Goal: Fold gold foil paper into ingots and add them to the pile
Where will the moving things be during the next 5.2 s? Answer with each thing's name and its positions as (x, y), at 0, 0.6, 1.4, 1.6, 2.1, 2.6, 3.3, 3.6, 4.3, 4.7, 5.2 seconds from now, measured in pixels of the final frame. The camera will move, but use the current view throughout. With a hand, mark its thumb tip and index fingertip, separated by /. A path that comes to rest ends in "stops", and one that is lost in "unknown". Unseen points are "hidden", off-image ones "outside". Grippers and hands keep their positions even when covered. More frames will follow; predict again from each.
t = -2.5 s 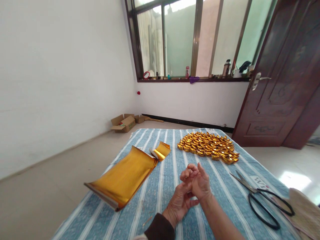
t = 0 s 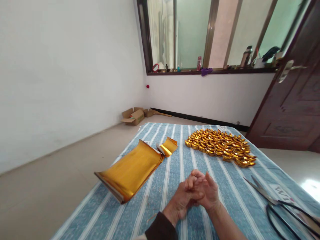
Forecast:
small gold foil sheet: (169, 147) (170, 144) (187, 174) (196, 186) (191, 186) (193, 184) (197, 187) (195, 185) (193, 188) (189, 185) (192, 185)
left hand: (205, 197)/(202, 184) (177, 156)/(177, 158) (189, 187)/(187, 195) (190, 193)/(191, 202) (182, 179)/(182, 176) (180, 183)/(173, 167) (192, 208)/(193, 192) (192, 195)/(192, 197) unknown
right hand: (206, 172)/(194, 175) (205, 166)/(197, 169) (204, 165)/(203, 167) (204, 167)/(204, 164) (202, 179)/(199, 174) (202, 179)/(198, 172) (209, 190)/(204, 186) (204, 197)/(201, 183) (203, 197)/(200, 201) (200, 193)/(201, 197) (201, 192)/(201, 187)

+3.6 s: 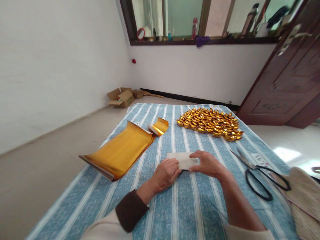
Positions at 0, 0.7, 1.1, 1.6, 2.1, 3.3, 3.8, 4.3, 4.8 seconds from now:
small gold foil sheet: (183, 161) (180, 162) (176, 158) (179, 157) stops
right hand: (191, 169)/(190, 158) (191, 170)/(188, 173) (188, 167)/(189, 170) (189, 166)/(189, 162) (188, 165)/(192, 167) (188, 164)/(190, 165) stops

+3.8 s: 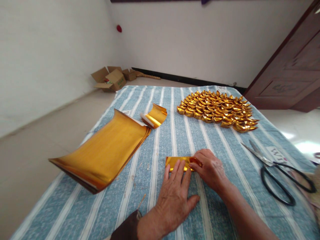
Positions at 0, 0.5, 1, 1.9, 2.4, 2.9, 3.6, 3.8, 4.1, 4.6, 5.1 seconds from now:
right hand: (192, 161)/(194, 164) (192, 161)/(193, 163) (192, 161)/(192, 164) (192, 162)/(184, 156) (191, 161)/(184, 158) (192, 162)/(185, 159) (193, 164)/(184, 158) (192, 164)/(184, 157) (193, 163)/(184, 155) (190, 165)/(187, 153) (193, 166)/(192, 152)

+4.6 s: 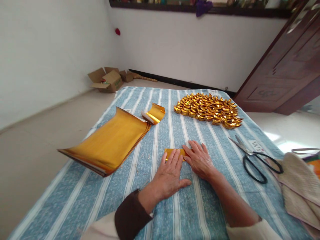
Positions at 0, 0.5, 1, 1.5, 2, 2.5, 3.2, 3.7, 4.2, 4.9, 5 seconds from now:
left hand: (192, 182)/(183, 156) (191, 182)/(183, 157) (190, 182)/(187, 159) (189, 182)/(187, 157) (178, 183)/(177, 161) (165, 180)/(165, 163) (175, 167)/(179, 162) (173, 166)/(174, 160) stops
right hand: (185, 156)/(182, 147) (188, 157)/(187, 146) (200, 156)/(200, 145) (182, 170)/(184, 154) (182, 173)/(184, 155) unknown

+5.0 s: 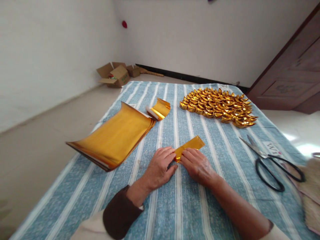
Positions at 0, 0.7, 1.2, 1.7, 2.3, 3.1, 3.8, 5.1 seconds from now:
left hand: (176, 164)/(180, 157) (173, 154)/(175, 156) (173, 152)/(172, 155) (173, 151)/(172, 154) (186, 174)/(186, 159) stops
right hand: (180, 161)/(181, 164) (183, 156)/(182, 160) (184, 153)/(184, 159) (184, 152)/(184, 157) (184, 151)/(184, 156) (185, 151)/(184, 155) (185, 151)/(184, 155) (186, 152)/(185, 158)

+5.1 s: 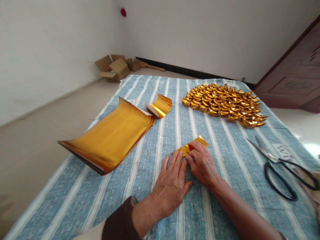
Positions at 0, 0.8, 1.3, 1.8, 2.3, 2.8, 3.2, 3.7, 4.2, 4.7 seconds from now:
right hand: (189, 154)/(188, 160) (189, 153)/(187, 159) (189, 153)/(187, 159) (189, 153)/(187, 159) (189, 153)/(187, 158) (190, 153)/(186, 158) (188, 156)/(184, 158) (190, 163)/(183, 156) (190, 165)/(184, 155) (193, 165)/(190, 160)

